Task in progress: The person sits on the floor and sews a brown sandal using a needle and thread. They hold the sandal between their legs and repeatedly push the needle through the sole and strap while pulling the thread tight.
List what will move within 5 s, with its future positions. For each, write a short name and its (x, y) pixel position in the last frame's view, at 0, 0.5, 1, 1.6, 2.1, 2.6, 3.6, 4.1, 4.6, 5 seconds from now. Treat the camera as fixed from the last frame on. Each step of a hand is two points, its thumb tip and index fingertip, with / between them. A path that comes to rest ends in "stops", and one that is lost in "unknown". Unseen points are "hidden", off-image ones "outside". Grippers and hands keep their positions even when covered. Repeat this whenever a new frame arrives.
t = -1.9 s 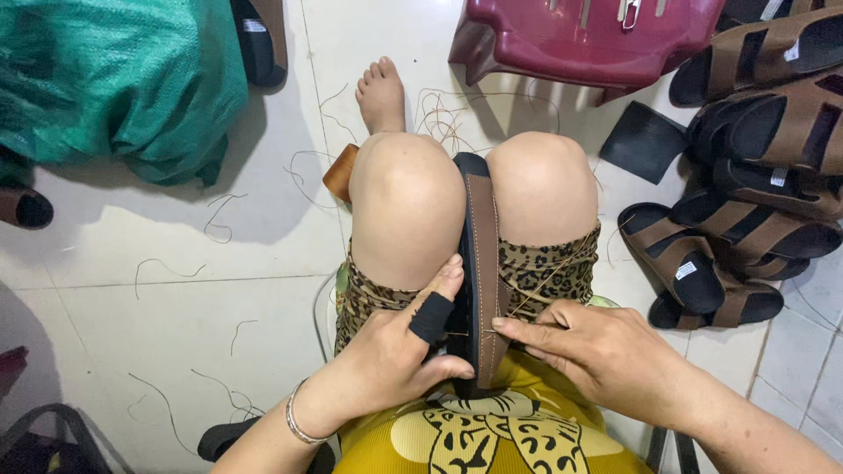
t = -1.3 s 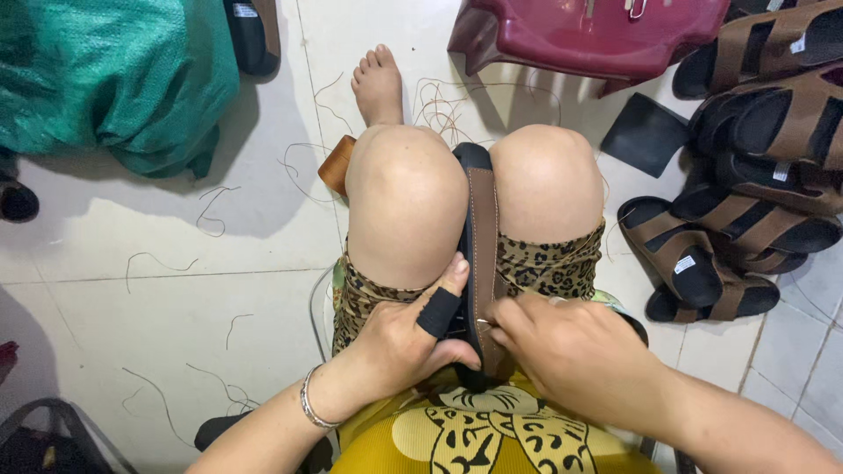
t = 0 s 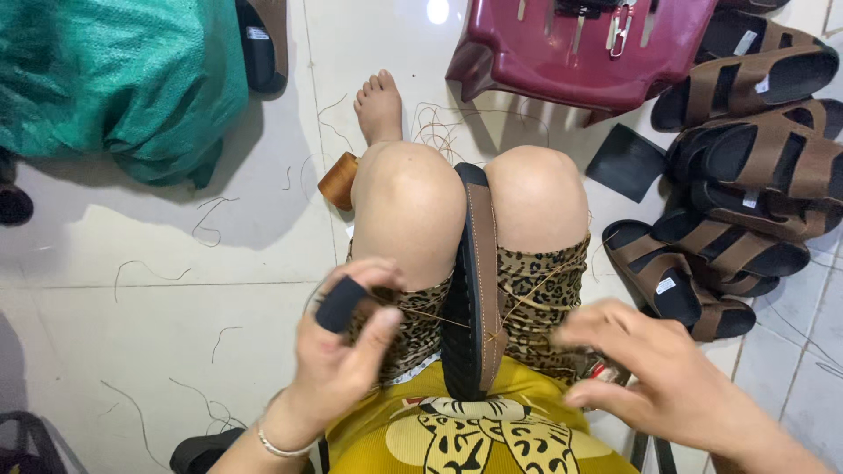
metal sewing awl needle: (597, 370) (578, 353) (582, 362) (583, 383) (625, 266) (540, 354) (520, 338) (534, 326) (481, 321) (499, 324)
brown sewing thread: (485, 332) (512, 328) (512, 327) (510, 325) (500, 321) (501, 336) (512, 290) (512, 290) (480, 259) (465, 287)
left hand: (394, 311)/(395, 279) (442, 341)/(451, 315) (447, 345)/(456, 319) (445, 343)/(455, 319) (431, 350)/(415, 344) (402, 259)/(394, 280) (475, 379)/(465, 300) (475, 370)/(457, 279) (476, 360)/(444, 280) (441, 335)/(450, 325)
right hand: (556, 402)/(548, 360) (536, 363)/(530, 350) (535, 381)/(531, 382) (528, 395)/(527, 399) (601, 255)/(595, 253) (529, 361)/(519, 331) (536, 356)/(503, 319) (548, 356)/(497, 321) (484, 334)/(486, 313) (498, 343)/(499, 309)

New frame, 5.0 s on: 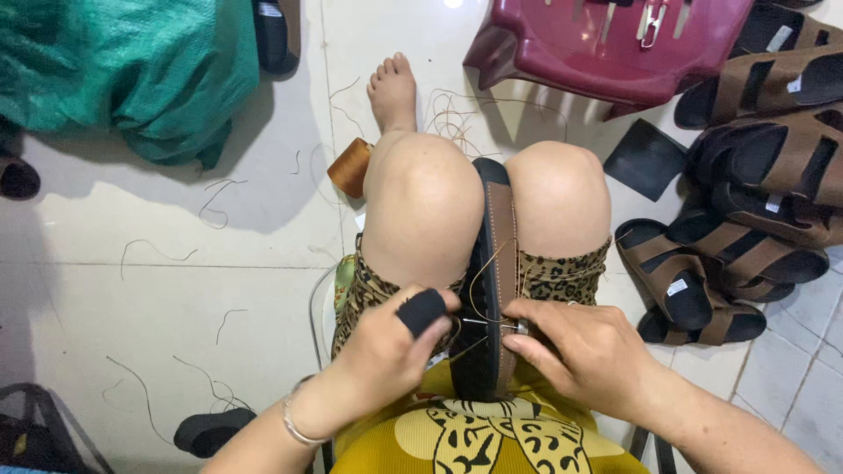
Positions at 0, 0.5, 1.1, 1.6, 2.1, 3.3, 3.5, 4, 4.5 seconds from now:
brown sandal with black sole: (491, 279) (494, 279) (492, 279) (497, 287) (486, 279) (487, 305) stops
metal sewing awl needle: (514, 325) (507, 325) (587, 324) (583, 364) hidden hidden outside (784, 301) (677, 301)
brown sewing thread: (482, 287) (485, 289) (499, 301) (511, 323) (498, 338) (533, 346) (528, 348) (501, 375) (477, 357)
left hand: (455, 335)/(464, 324) (452, 389)/(461, 381) (474, 343)/(456, 291) (524, 418)/(474, 283) (493, 370)/(454, 286) (453, 364)/(438, 346) (435, 400)/(411, 408) (370, 215)/(404, 212) (293, 200)/(287, 194)
right hand: (512, 344)/(515, 310) (516, 340)/(513, 318) (594, 354)/(569, 327) (535, 364)/(532, 360) (521, 327)/(513, 313) (642, 314)/(625, 325) outside (571, 440)/(553, 442) (641, 308)/(652, 259)

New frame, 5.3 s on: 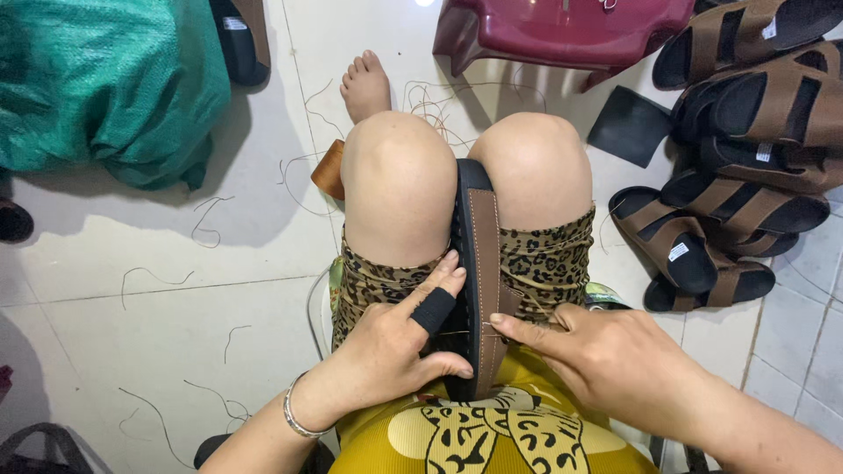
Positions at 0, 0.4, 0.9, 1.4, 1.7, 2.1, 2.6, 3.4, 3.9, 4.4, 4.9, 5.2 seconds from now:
metal sewing awl needle: (533, 329) (485, 320) (507, 326) (572, 316) (670, 272) (761, 231) (667, 265) (528, 315) (495, 310) (505, 311) (575, 310) hidden
brown sewing thread: (527, 292) (527, 292) (480, 333) (519, 325) (459, 319) (497, 323) (456, 305) (512, 281) (512, 281) (456, 322) (491, 316) (501, 322)
left hand: (473, 372)/(458, 269) (470, 362)/(445, 280) (468, 346)/(473, 316) (494, 356)/(487, 370) (455, 401)/(451, 407) (442, 384)/(458, 391) (327, 170)/(366, 187) (472, 358)/(460, 258) (478, 346)/(459, 258) (441, 328)/(446, 326) (420, 294)/(419, 256) (431, 317)/(436, 285)
right hand: (538, 358)/(497, 320) (483, 335)/(480, 308) (525, 345)/(508, 301) (545, 335)/(551, 346) (484, 343)/(476, 336) (710, 221)/(711, 189) (551, 328)/(535, 369) (544, 333)/(501, 309) (516, 328)/(496, 306) (500, 328)/(498, 285) (556, 339)/(554, 345) (549, 371)/(541, 338)

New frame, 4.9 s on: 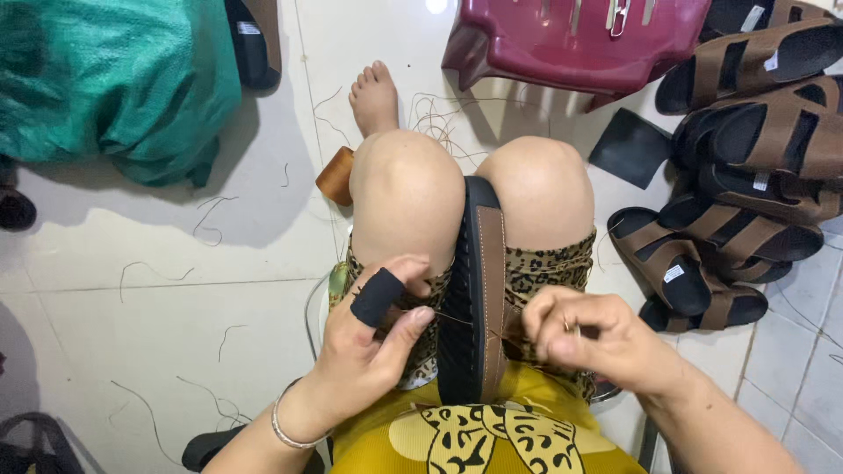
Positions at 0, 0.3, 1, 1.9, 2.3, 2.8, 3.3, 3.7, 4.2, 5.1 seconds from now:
metal sewing awl needle: (572, 330) hidden hidden (659, 240) (520, 327) (486, 315) (505, 316) (583, 312) (578, 316) (570, 323)
brown sewing thread: (490, 332) (499, 337) (541, 301) (453, 312) (510, 292) (510, 292) (453, 328) (497, 309) stops
left hand: (423, 308)/(424, 271) (433, 331)/(439, 300) (426, 378)/(383, 392) (257, 166)/(262, 187) (470, 365)/(455, 266) (479, 357)/(458, 266) (435, 332)/(443, 327) (420, 305)/(410, 269) (439, 330)/(448, 302) (435, 349)/(440, 320)
right hand: (552, 357)/(551, 363) (544, 388)/(537, 356) (775, 191)/(771, 193) (618, 243)/(617, 224) (538, 346)/(500, 315) (502, 332)/(490, 312) (500, 331)/(498, 295) (592, 341)/(564, 292) (531, 301)/(515, 284) (539, 311)/(526, 294)

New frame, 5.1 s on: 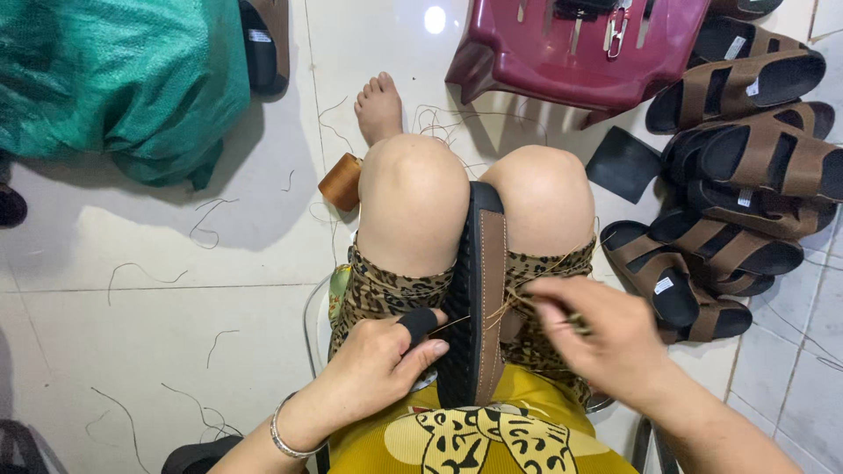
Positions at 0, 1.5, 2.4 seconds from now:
metal sewing awl needle: (574, 321) (616, 318) (697, 250)
brown sewing thread: (501, 311) (505, 325) (465, 325)
left hand: (442, 347)/(446, 320) (440, 350)/(481, 348) (275, 210)/(248, 241)
right hand: (544, 310)/(531, 293) (587, 302)/(583, 260) (663, 251)/(686, 211)

